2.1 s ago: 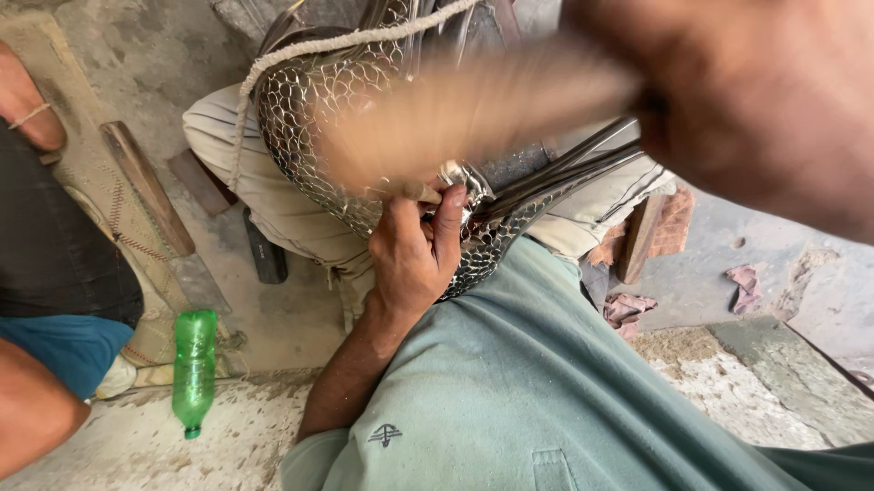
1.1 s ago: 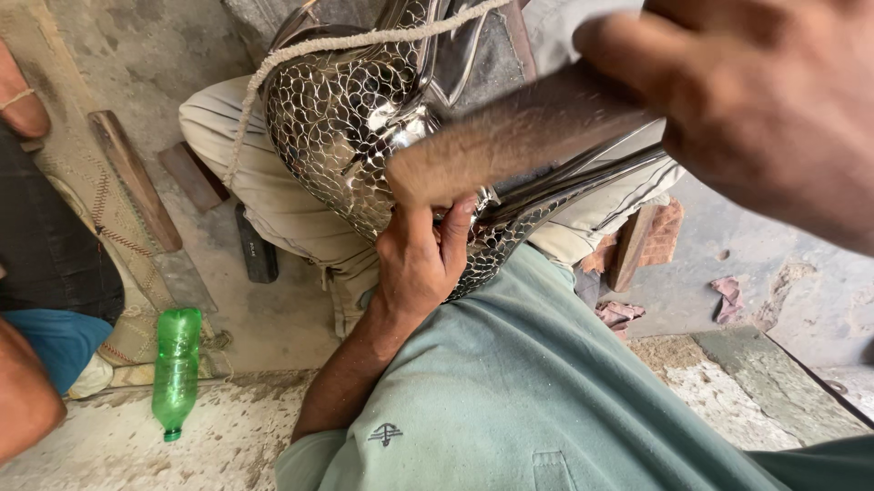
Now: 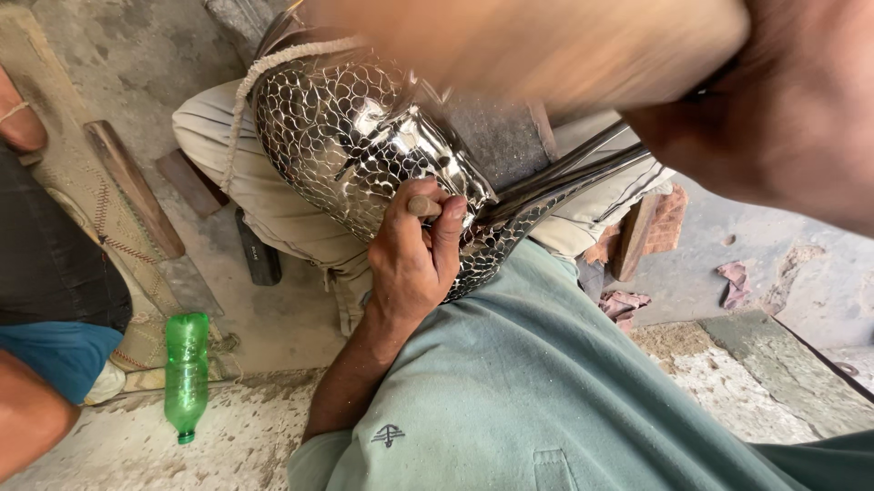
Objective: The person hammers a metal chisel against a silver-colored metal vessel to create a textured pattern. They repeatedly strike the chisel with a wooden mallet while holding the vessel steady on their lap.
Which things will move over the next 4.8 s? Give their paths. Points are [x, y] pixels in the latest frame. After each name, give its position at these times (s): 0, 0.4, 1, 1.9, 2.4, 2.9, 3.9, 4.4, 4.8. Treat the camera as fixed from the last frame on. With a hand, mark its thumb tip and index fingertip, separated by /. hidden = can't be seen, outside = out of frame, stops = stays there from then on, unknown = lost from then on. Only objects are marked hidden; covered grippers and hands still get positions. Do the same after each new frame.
wooden mallet: [560, 48] [522, 130] [543, 139] [521, 172] [516, 209] [492, 190] [616, 98] [615, 90] [574, 94]
wood-handled metal chisel: [427, 207] hidden hidden hidden hidden hidden [203, 214] [184, 172] [184, 188]
silver patterned animal-shaped metal vessel: [385, 164] [385, 164] [385, 164] [385, 164] [385, 164] [385, 164] [357, 151] [346, 149] [343, 156]
left hand: [456, 211]/[434, 203] [462, 210]/[439, 187] [464, 217]/[444, 197] [450, 234]/[437, 210] [447, 234]/[429, 211] [444, 229]/[427, 211] [216, 198]/[178, 192] [210, 164]/[184, 145] [217, 182]/[187, 163]
right hand: [631, 99]/[607, 48] [650, 79]/[616, 53] [619, 99]/[582, 38] [624, 119]/[608, 87] [633, 155]/[627, 84] [611, 159]/[613, 103] [539, 194]/[560, 171] [531, 187]/[549, 151] [511, 186]/[530, 149]

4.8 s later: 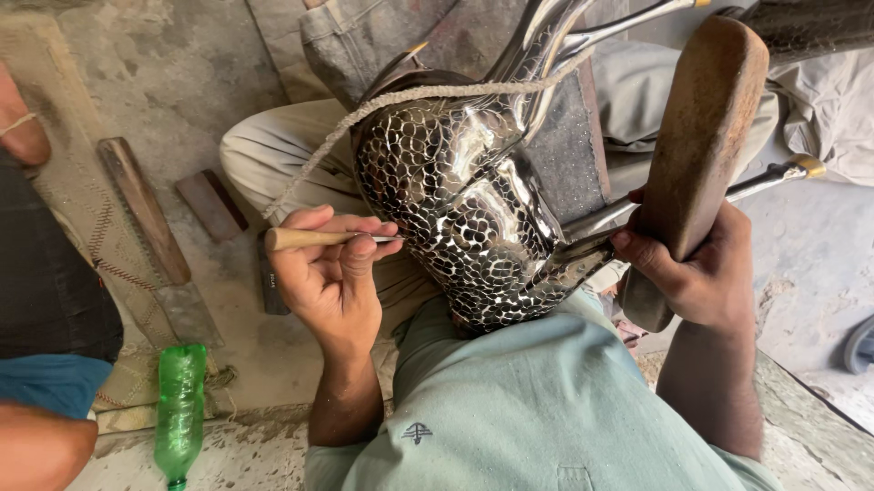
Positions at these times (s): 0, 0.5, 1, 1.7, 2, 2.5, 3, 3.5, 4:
wooden mallet: [694, 166] [683, 179] [684, 103] [531, 60] [545, 41] outside outside outside outside
wood-handled metal chisel: [328, 239] [333, 242] [423, 163] [420, 160] [437, 155] [438, 148] [440, 145] [435, 148] [429, 156]
silver patterned animal-shaped metal vessel: [462, 207] [463, 211] [470, 211] [486, 202] stops
left hand: [363, 234]/[328, 213] [372, 241]/[320, 218] [468, 170]/[428, 138] [465, 152]/[438, 138] [479, 144]/[452, 126] [474, 141]/[447, 129] [469, 137]/[444, 119] [461, 143]/[435, 124] [461, 149]/[431, 140]
right hand: [623, 242]/[639, 209] [617, 242]/[633, 206] [650, 222]/[697, 110] [725, 63]/outside [748, 31]/outside outside outside outside outside

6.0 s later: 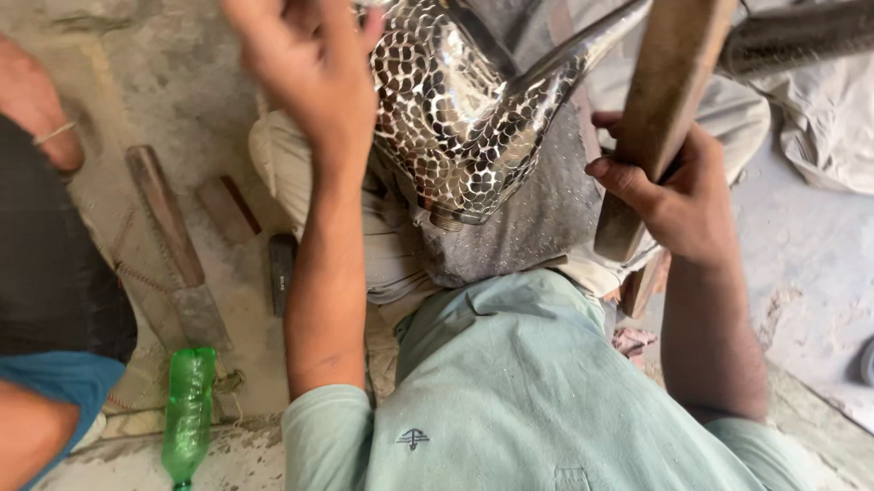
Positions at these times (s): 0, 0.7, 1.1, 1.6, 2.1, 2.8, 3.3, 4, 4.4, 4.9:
wooden mallet: [665, 116] [662, 294] [662, 294] [662, 294] [662, 294] [662, 294] [662, 294] [662, 294] hidden hidden
wood-handled metal chisel: hidden [523, 302] [537, 299] [537, 299] [537, 299] [537, 299] [557, 309] [541, 290] [571, 293] [615, 249]
silver patterned animal-shaped metal vessel: [444, 82] [457, 112] stops
small reddish sharpening stone: hidden hidden hidden hidden hidden hidden hidden [827, 215] [572, 215] [572, 215]
left hand: outside [381, 280]/[365, 268] [379, 293]/[356, 270] [390, 290]/[357, 287] [402, 283]/[374, 275] [580, 314]/[571, 296] [575, 290]/[580, 280] [563, 285]/[561, 268] [578, 287]/[592, 282] [572, 245]/[570, 217]
right hand: [601, 167]/[609, 123] [537, 307]/[541, 285] [580, 308]/[568, 295] [632, 168]/[627, 179] [628, 166]/[624, 172] [612, 181]/[609, 179] [626, 171]/[621, 163] [857, 179]/outside [602, 215]/[614, 188] [613, 219]/[614, 195]

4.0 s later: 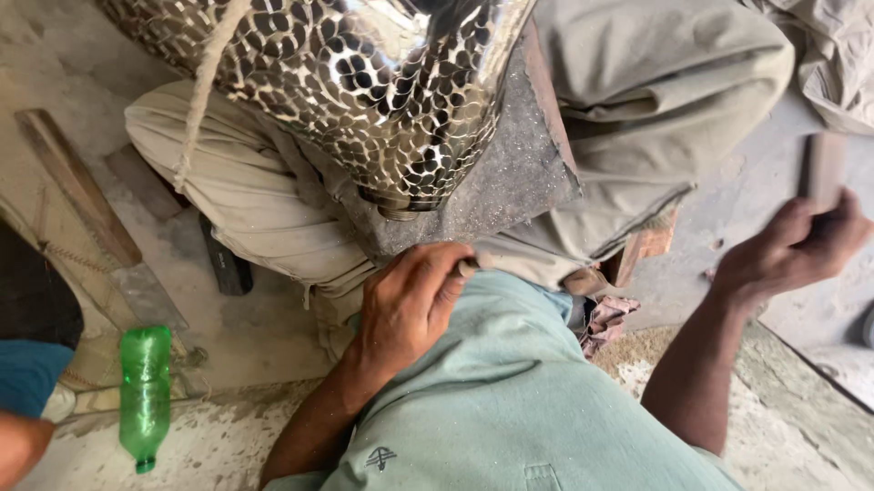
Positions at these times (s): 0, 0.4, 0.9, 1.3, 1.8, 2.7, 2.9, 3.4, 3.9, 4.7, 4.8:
wood-handled metal chisel: [464, 269] [500, 272] [553, 216] [511, 152] [551, 186] [543, 214] [543, 207] [549, 209] [551, 189] [541, 194] [538, 178]
small reddish sharpening stone: [823, 170] [487, 175] [487, 175] [484, 166] [505, 163] [517, 154] [520, 152] [519, 138] [521, 151] [516, 142] [515, 133]
left hand: [466, 270]/[463, 248] [488, 272]/[499, 267] [484, 216]/[476, 180] [467, 200]/[446, 173] [486, 193]/[463, 136] [515, 188]/[494, 124] [513, 187]/[496, 125] [512, 171]/[495, 105] [502, 170]/[491, 135] [488, 165]/[455, 177] [468, 156]/[455, 171]
right hand: [872, 114]/outside [497, 178]/[520, 138] [532, 181]/[536, 147] [418, 156]/[479, 59] [466, 152]/[534, 84] [538, 182]/[528, 142] [535, 167]/[530, 135] [538, 156]/[530, 138] [519, 129]/[518, 118] [501, 135]/[490, 119] [494, 123]/[488, 109]

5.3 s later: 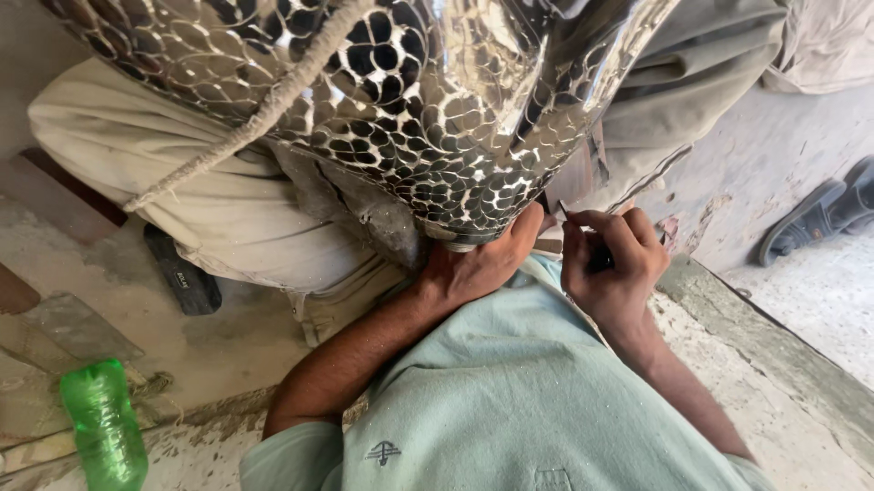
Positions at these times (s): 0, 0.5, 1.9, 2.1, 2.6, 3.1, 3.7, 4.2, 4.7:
wood-handled metal chisel: [582, 232] [578, 215] [581, 255] [581, 233] [589, 230] [598, 226] [589, 245] [587, 238] [584, 248]
left hand: [543, 202]/[516, 216] [529, 207]/[512, 221] [534, 215]/[521, 230] [533, 210]/[519, 223] [537, 207]/[524, 216] [540, 218]/[529, 227] [544, 206]/[526, 212] [537, 206]/[521, 216] [539, 212]/[529, 228]
right hand: [567, 189]/[566, 176] [552, 180]/[548, 149] [548, 187]/[548, 160] [552, 186]/[548, 158] [559, 176]/[559, 161] [566, 176]/[567, 152] [562, 195]/[567, 160] [574, 177]/[564, 153] [565, 184]/[553, 177]

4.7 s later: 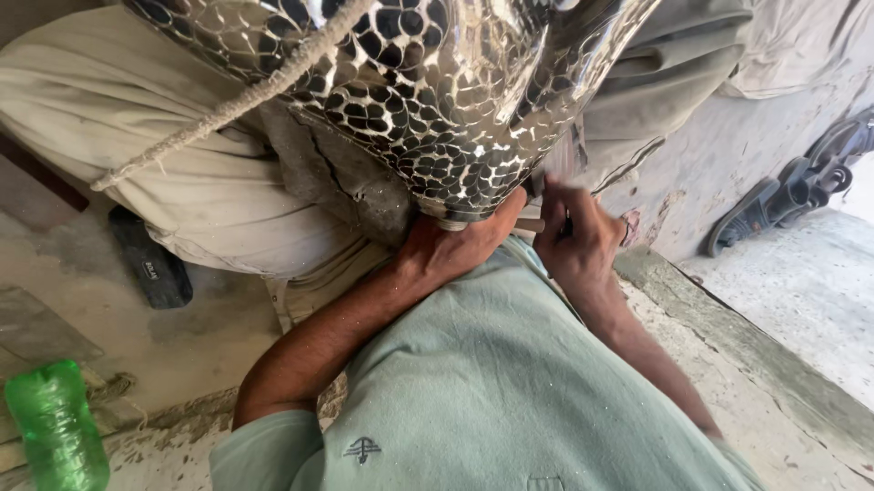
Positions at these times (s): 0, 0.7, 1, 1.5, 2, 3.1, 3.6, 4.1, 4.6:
wood-handled metal chisel: [561, 213] [562, 208] [560, 212] [555, 208] [557, 232] [589, 219] [582, 214] [575, 206] [587, 207]
left hand: [520, 183]/[511, 198] [524, 185]/[515, 195] [524, 187]/[513, 196] [525, 185]/[513, 198] [519, 188]/[513, 199] [529, 188]/[516, 197] [551, 184]/[513, 195] stops
right hand: [545, 154]/[534, 147] [539, 144]/[534, 142] [536, 138]/[531, 147] [534, 162]/[521, 135] [537, 159]/[525, 151] [553, 186]/[562, 150] [555, 187]/[565, 151] [557, 172]/[560, 157] [573, 163]/[571, 147]

